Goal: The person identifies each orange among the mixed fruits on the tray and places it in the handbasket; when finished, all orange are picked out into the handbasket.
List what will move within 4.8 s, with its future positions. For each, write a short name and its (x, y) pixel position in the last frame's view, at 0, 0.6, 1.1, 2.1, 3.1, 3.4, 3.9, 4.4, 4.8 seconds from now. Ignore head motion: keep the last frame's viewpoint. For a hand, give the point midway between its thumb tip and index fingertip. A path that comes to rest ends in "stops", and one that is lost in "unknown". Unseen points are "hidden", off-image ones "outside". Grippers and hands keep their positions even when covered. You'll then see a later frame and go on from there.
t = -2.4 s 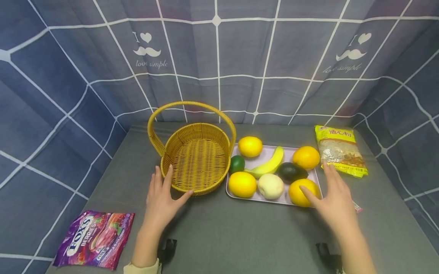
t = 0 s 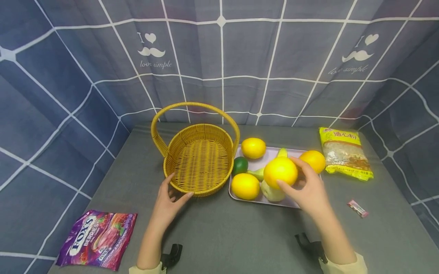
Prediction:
round orange: (281, 173) (218, 165) (194, 162) (184, 173) stops
right hand: (283, 171) (217, 162) (192, 158) (181, 167) (237, 161) (273, 152) (318, 149) (319, 156) (317, 158)

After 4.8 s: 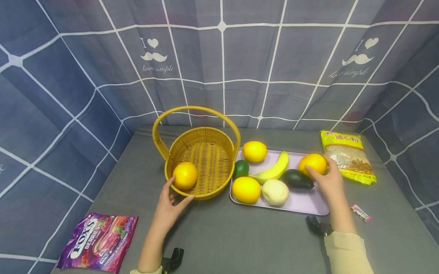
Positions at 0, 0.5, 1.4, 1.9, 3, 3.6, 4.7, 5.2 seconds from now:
round orange: (313, 166) (313, 166) (296, 158) (251, 166) (199, 172) (200, 180) (204, 181) (204, 181)
right hand: (319, 161) (319, 161) (302, 154) (254, 164) (196, 170) (192, 175) (196, 173) (214, 170)

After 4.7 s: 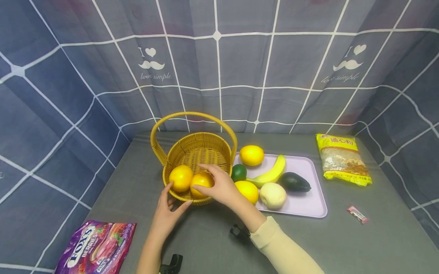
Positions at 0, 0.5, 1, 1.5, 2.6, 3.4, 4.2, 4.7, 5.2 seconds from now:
oval yellow-orange citrus fruit: (246, 193) (246, 193) (246, 193) (246, 193) (242, 193) (243, 192) (233, 181) (218, 167) (217, 168)
right hand: (193, 177) (211, 173) (239, 172) (240, 183) (235, 193) (237, 192) (232, 176) (216, 164) (214, 164)

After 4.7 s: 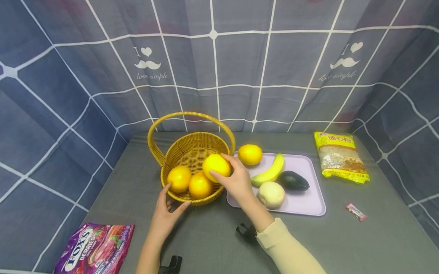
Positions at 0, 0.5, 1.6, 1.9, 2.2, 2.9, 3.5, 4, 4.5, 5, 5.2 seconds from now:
oval yellow-orange citrus fruit: (216, 167) (215, 168) (187, 154) stops
oval yellow-orange citrus fruit: (250, 155) (250, 155) (250, 155) (250, 155) (250, 155) (250, 155) (249, 154) (249, 154) (249, 148) (251, 143) (251, 144)
right hand: (214, 164) (213, 165) (223, 168) (232, 161) (245, 147) (249, 143) (247, 150) (248, 150) (249, 144) (251, 139) (252, 141)

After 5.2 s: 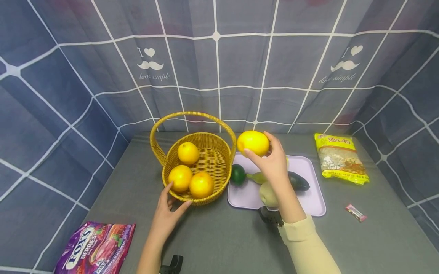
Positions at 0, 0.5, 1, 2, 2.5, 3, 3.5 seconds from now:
oval yellow-orange citrus fruit: (253, 144) (234, 155) (223, 162) (207, 156) (206, 159) (205, 163) (206, 164)
right hand: (254, 141) (234, 153) (221, 160) (206, 154) (204, 157) (203, 159) (207, 159)

